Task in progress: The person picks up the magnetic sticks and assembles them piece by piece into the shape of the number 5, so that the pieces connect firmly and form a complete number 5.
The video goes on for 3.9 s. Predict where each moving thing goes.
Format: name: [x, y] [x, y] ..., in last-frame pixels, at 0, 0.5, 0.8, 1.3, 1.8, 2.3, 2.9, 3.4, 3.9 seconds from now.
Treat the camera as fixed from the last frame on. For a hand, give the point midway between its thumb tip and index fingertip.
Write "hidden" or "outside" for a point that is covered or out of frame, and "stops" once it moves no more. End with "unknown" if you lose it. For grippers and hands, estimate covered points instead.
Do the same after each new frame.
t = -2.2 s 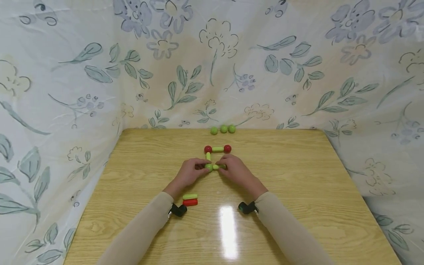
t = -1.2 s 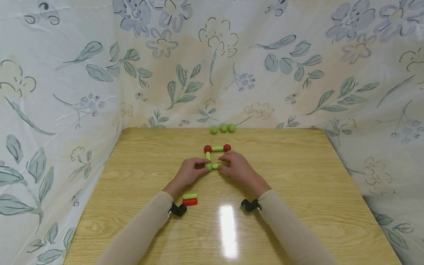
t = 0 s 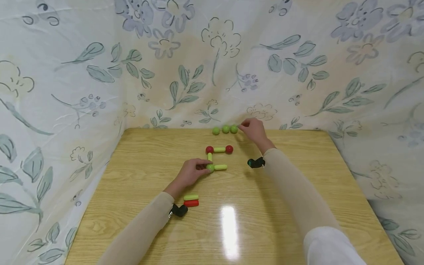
green magnetic ball: [234, 129] [234, 130] [233, 129] [234, 129] [236, 132] [239, 134] [239, 142] [237, 153] [234, 164]
right hand: [241, 126] [240, 128] [239, 128] [238, 130] [239, 132] [240, 134] [241, 142] [239, 153] [236, 165]

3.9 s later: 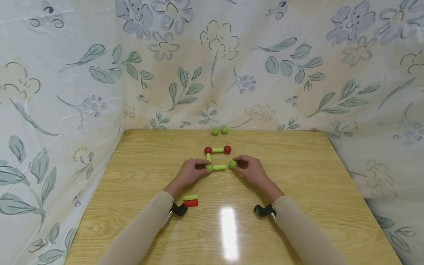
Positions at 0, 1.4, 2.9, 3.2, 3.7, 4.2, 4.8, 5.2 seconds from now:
yellow-green magnetic stick: [190, 197] [190, 197] [190, 197] [190, 197] [191, 197] [192, 198] [192, 191] [205, 185]
left hand: [212, 168] [213, 167] [192, 189] [188, 194] [192, 197] [193, 198] [195, 192] [206, 189]

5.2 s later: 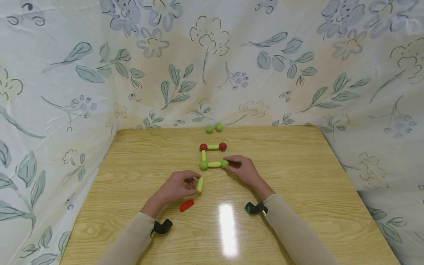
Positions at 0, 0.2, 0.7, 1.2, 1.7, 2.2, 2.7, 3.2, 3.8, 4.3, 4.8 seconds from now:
yellow-green magnetic stick: [200, 184] [210, 185] [220, 182] [224, 178] [225, 175] stops
left hand: [201, 187] [210, 187] [222, 184] [226, 180] [227, 179] [227, 175] [226, 176] [207, 174] [205, 147] [211, 133] [212, 130]

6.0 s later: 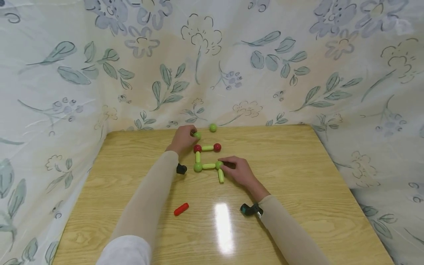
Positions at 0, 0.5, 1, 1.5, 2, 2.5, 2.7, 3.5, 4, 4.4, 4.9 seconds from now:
green magnetic ball: [197, 135] [194, 133] [194, 142] [198, 152] [205, 169] [218, 189] [221, 192] [222, 188] stops
left hand: [199, 136] [194, 133] [195, 144] [198, 154] [207, 172] [219, 191] [222, 194] [224, 191] [223, 188] [223, 188] [210, 181]

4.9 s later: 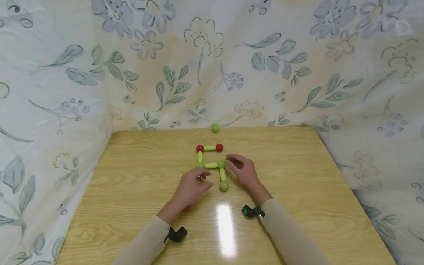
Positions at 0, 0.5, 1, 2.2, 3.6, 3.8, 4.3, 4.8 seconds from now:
red magnetic stick: [182, 208] [182, 208] [183, 207] [204, 188] [213, 186] stops
left hand: [212, 180] [192, 192] [188, 208] [210, 190] [217, 187] [214, 176] [212, 143] [217, 131]
right hand: [227, 160] [231, 173] [226, 183] [225, 186] stops

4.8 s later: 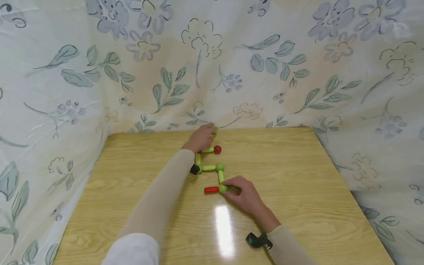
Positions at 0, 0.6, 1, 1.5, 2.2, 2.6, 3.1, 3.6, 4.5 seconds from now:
green magnetic ball: [214, 130] [211, 135] [207, 137] [204, 136] [202, 150] [194, 162] [191, 173] [196, 187] [199, 191]
left hand: [215, 133] [213, 136] [211, 137] [207, 135] [203, 150] [196, 162] [193, 176] [198, 187] [201, 192]

